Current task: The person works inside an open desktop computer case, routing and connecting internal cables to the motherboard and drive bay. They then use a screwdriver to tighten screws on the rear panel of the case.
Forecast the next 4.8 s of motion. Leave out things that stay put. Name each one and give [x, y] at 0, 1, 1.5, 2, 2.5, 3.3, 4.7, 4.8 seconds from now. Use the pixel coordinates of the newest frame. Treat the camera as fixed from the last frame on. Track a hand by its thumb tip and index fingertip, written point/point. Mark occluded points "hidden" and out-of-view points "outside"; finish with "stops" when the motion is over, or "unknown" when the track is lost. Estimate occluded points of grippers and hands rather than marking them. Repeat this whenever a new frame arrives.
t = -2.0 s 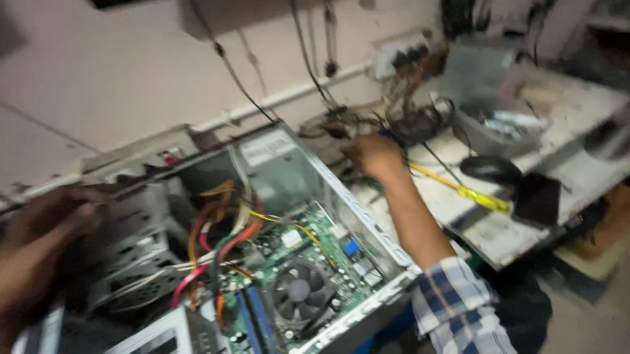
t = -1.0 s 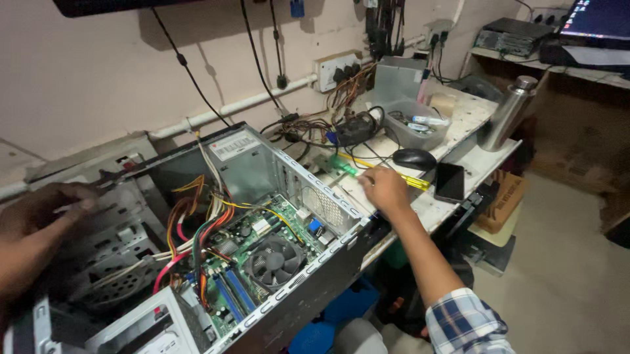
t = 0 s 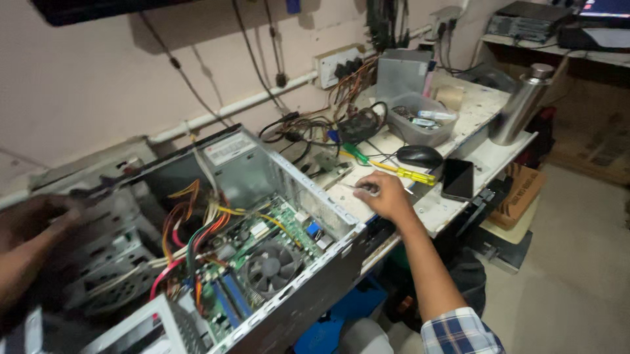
black computer cooling fan: [358, 125] [358, 125] [358, 125] [365, 123] [361, 121] [322, 108] [290, 179] [294, 186]
left hand: [79, 211]/[84, 211] [73, 213]/[79, 201] [54, 209]/[59, 203] [199, 220]/[190, 195] [288, 210]/[284, 177] [267, 228]/[247, 200] [312, 205]/[266, 161] [313, 213]/[272, 172]
right hand: [354, 195]/[359, 186] [360, 174]/[361, 175] [365, 172]/[363, 179] [361, 139]/[368, 124] [354, 134]/[359, 127] [332, 132]/[337, 125] [355, 151]/[361, 141] [357, 152]/[363, 142]

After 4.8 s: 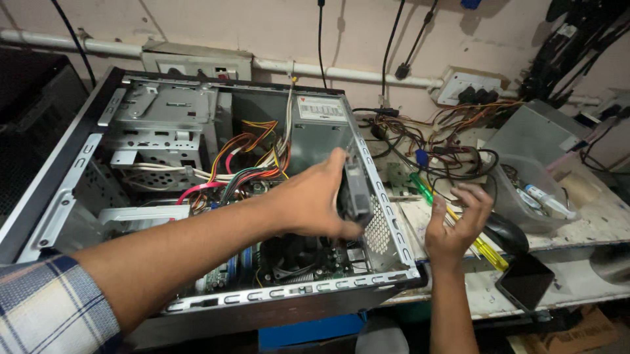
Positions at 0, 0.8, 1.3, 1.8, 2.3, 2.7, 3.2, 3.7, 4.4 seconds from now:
black computer cooling fan: [354, 193] [355, 224] [363, 231] [357, 221] [357, 224] [356, 221] [326, 181] [316, 166] [297, 145]
long yellow screwdriver: [472, 239] [472, 239] [472, 239] [472, 239] [472, 239] [461, 233] [498, 266] [498, 266] [569, 166]
left hand: [357, 233]/[340, 164] [375, 274]/[355, 195] [379, 279]/[361, 191] [372, 272]/[355, 197] [371, 274]/[352, 203] [364, 275]/[353, 195] [324, 250]/[342, 169] [329, 207]/[384, 125] [328, 62]/[335, 121]
right hand: [439, 196]/[454, 191] [465, 214]/[456, 220] [442, 213]/[433, 224] [449, 211]/[442, 221] [453, 219]/[457, 217] [491, 248]/[489, 247] [553, 297]/[531, 312] [543, 308]/[541, 314] [562, 279]/[537, 260]

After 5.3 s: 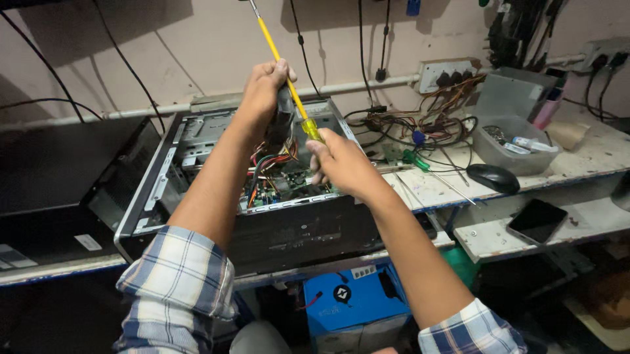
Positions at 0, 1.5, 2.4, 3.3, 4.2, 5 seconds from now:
black computer cooling fan: [281, 113] [84, 87] [89, 90] [76, 91] [83, 99] [149, 101]
long yellow screwdriver: [290, 87] [251, 120] [255, 122] [248, 131] [252, 143] [287, 146]
left hand: [285, 61]/[291, 81] [175, 119]/[173, 114] [179, 130]/[183, 117] [170, 123]/[162, 117] [172, 131]/[166, 125] [224, 132]/[226, 124]
right hand: [310, 144]/[310, 149] [322, 142]/[323, 124] [324, 141]/[324, 123] [316, 151]/[315, 137] [314, 158]/[311, 151] [319, 154]/[316, 156]

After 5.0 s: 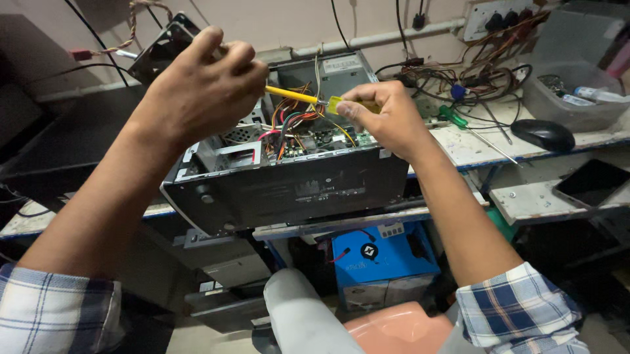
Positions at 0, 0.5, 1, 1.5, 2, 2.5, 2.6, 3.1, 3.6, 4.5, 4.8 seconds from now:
black computer cooling fan: [167, 53] [193, 56] [303, 52] [413, 49] [357, 93] [375, 110] [376, 111] [384, 109] [375, 121] hidden hidden
long yellow screwdriver: [307, 99] [312, 100] [380, 66] [595, 67] [497, 120] [492, 123] [493, 123] [490, 121] [485, 125] [486, 130] [496, 129]
left hand: [242, 85]/[245, 76] [267, 95]/[269, 93] [338, 69]/[327, 61] [423, 105]/outside [367, 117]/[363, 60] [382, 134]/[377, 73] [380, 138]/[379, 76] [388, 139]/[388, 75] [381, 152]/[378, 58] [379, 147]/[378, 66] [380, 137]/[380, 60]
right hand: [341, 108]/[338, 110] [340, 114]/[344, 107] [422, 80]/[417, 57] outside/[628, 81] [507, 118]/[508, 117] [488, 118]/[491, 116] [486, 118]/[490, 117] [486, 116]/[488, 117] [486, 119]/[491, 119] [488, 127]/[516, 117] [493, 124]/[516, 120]

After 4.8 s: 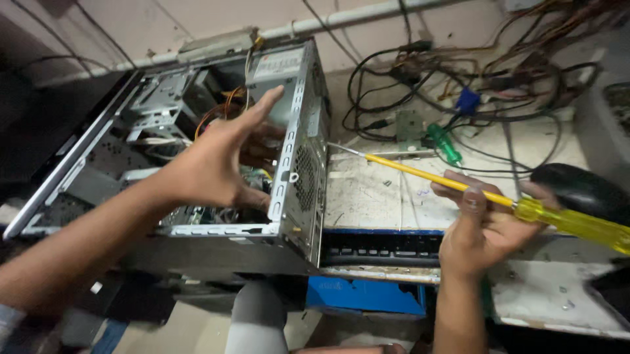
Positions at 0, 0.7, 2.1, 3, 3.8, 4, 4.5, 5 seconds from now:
black computer cooling fan: hidden hidden hidden hidden [264, 176] [265, 172] [264, 166] [263, 163]
long yellow screwdriver: [482, 195] [470, 194] [469, 190] [482, 191] [400, 170] [390, 177] [383, 161] [337, 161]
small metal screw: [387, 183] [387, 183] [387, 183] [387, 183] [359, 167] [352, 163] [332, 151] [294, 134]
left hand: [271, 202]/[279, 83] [278, 201]/[291, 88] [274, 196]/[285, 106] [269, 198]/[277, 121] [262, 212]/[260, 131] [263, 211]/[262, 125] [262, 206]/[269, 120] [264, 204]/[269, 121]
right hand: [477, 188]/[521, 185] [477, 197]/[521, 199] [474, 191]/[510, 194] [482, 189]/[518, 192] [369, 177]/[384, 168] [367, 194]/[382, 182] [339, 157]/[345, 154] [300, 136]/[313, 135]

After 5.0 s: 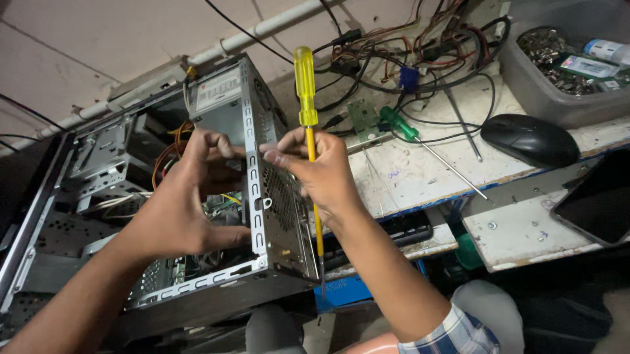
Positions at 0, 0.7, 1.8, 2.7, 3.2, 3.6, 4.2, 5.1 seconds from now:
long yellow screwdriver: [314, 167] [313, 172] [320, 172] [318, 159] [309, 162] [301, 163] [293, 162] [432, 99]
right hand: [271, 155]/[283, 149] [273, 157]/[290, 152] [279, 154]/[301, 145] [274, 158]/[286, 143] [271, 156]/[271, 156] [265, 152]/[270, 155] [261, 140]/[285, 173] [493, 68]/[477, 67]

